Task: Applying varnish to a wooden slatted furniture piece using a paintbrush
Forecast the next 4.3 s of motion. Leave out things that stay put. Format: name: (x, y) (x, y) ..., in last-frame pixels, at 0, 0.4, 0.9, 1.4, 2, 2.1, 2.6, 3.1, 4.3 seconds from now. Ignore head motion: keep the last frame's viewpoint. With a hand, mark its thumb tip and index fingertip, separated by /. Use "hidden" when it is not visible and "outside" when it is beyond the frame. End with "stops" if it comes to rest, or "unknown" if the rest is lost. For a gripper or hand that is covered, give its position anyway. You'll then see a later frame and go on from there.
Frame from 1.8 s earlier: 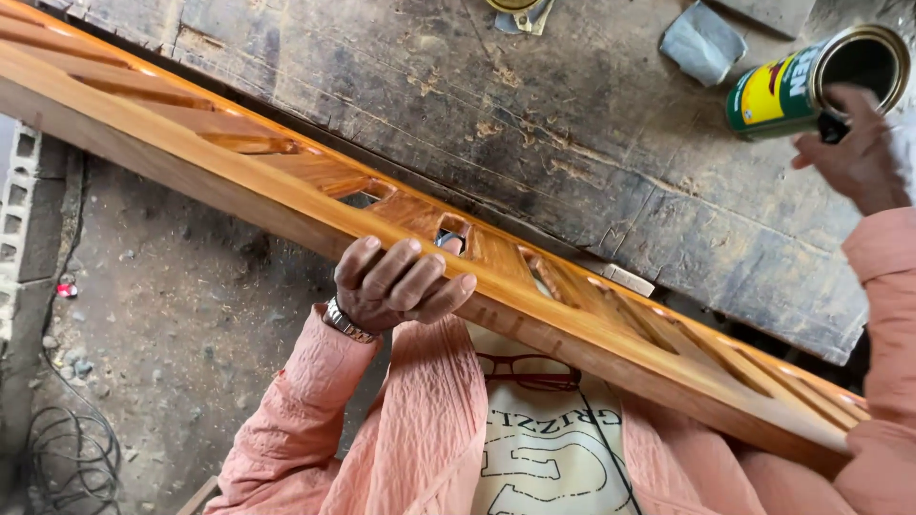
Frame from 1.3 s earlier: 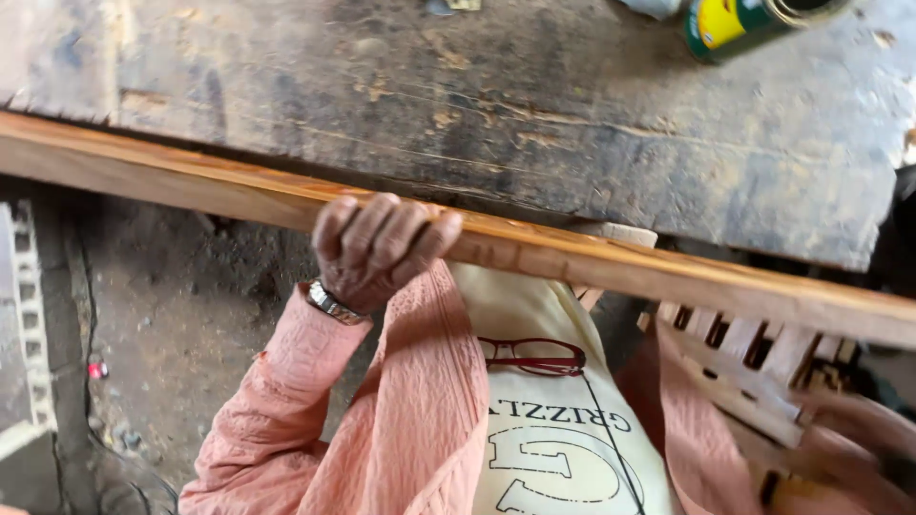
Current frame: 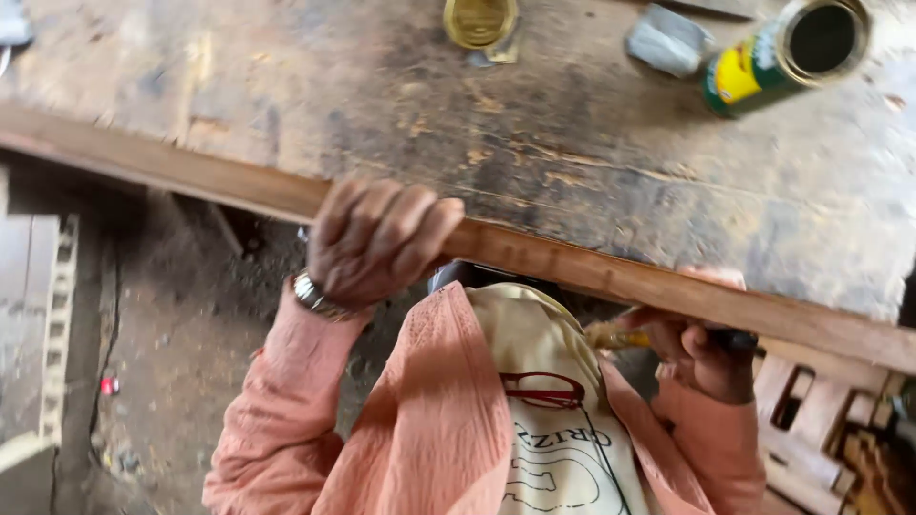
wooden slatted panel: (479, 246) (524, 208) (523, 215) (552, 192) (620, 205) (626, 201) (683, 198) (683, 194) (661, 167)
green and yellow varnish can: (783, 59) (783, 59) (783, 59) (783, 59) (783, 59) (783, 59) (784, 58) (774, 68) (912, 120)
paintbrush with yellow and black handle: (661, 339) (717, 311) (738, 307) (684, 271) outside outside outside outside outside
left hand: (449, 219)/(453, 205) (466, 211)/(439, 153) (457, 174)/(443, 144) (529, 187)/(535, 160) (556, 166)/(555, 153) (550, 148)/(563, 147) (584, 143)/(567, 144) (590, 142)/(570, 147) (587, 107)/(588, 91)
right hand: (692, 335)/(648, 310) (764, 316)/(672, 314) (851, 320)/(815, 233) (740, 260)/(686, 270) outside outside (803, 107)/(814, 59) (792, 103)/(806, 94) outside

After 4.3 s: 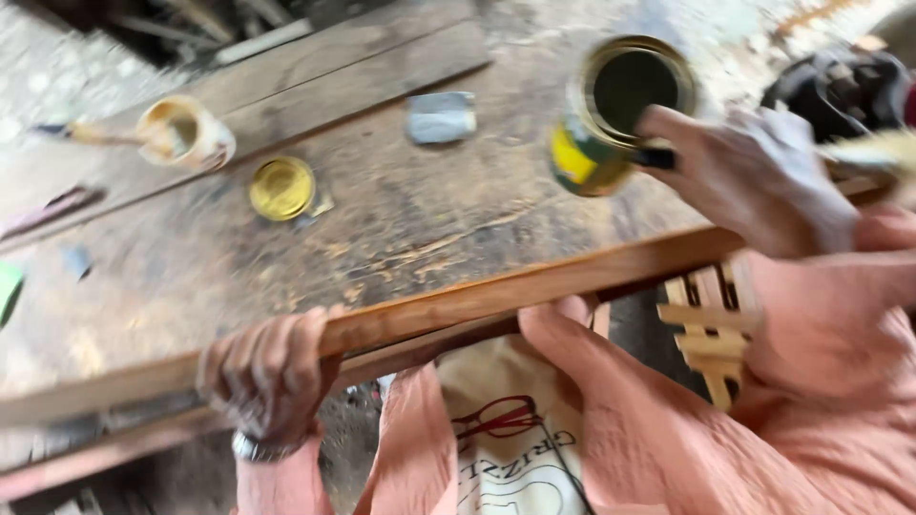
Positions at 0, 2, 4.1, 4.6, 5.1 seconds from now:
wooden slatted panel: (422, 310) (382, 277) (232, 397) (299, 344) (273, 357)
green and yellow varnish can: (618, 114) (810, 331) (671, 236) stops
paintbrush with yellow and black handle: (794, 157) hidden hidden (628, 263) (556, 311)
left hand: (336, 304)/(315, 313) (289, 283)/(278, 256) (253, 445)/(199, 441) (245, 382)/(184, 446) (260, 377)/(190, 441)
right hand: (643, 174)/(653, 131) (773, 395)/(790, 360) unknown

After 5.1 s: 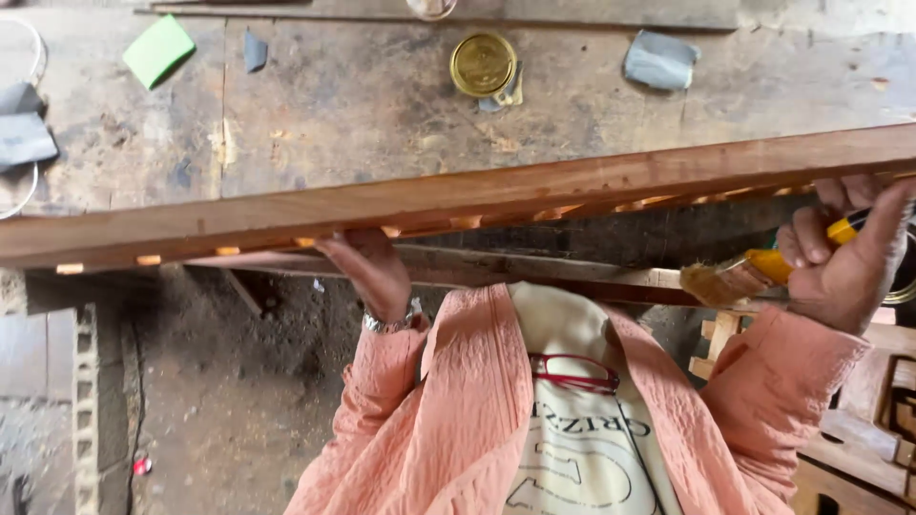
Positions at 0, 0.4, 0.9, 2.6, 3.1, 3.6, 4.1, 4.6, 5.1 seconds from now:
wooden slatted panel: (458, 200) (423, 194) (387, 119) (542, 103) (570, 114) (776, 118) (768, 122) (693, 116) (731, 120)
paintbrush with yellow and black handle: (784, 260) (774, 231) (745, 196) (768, 435) (820, 418) outside outside outside outside
left hand: (389, 232)/(332, 251) (393, 228)/(357, 233) (358, 140)/(305, 129) (718, 77)/(724, 8) (704, 73)/(662, 7) (858, 72)/outside (872, 55)/outside (893, 64)/(835, 42) (897, 59)/(811, 62)
right hand: (904, 193)/(852, 198) (887, 162)/(865, 178) (872, 124)/(832, 144) (795, 404)/(788, 398) (873, 428)/(826, 415) outside outside outside outside

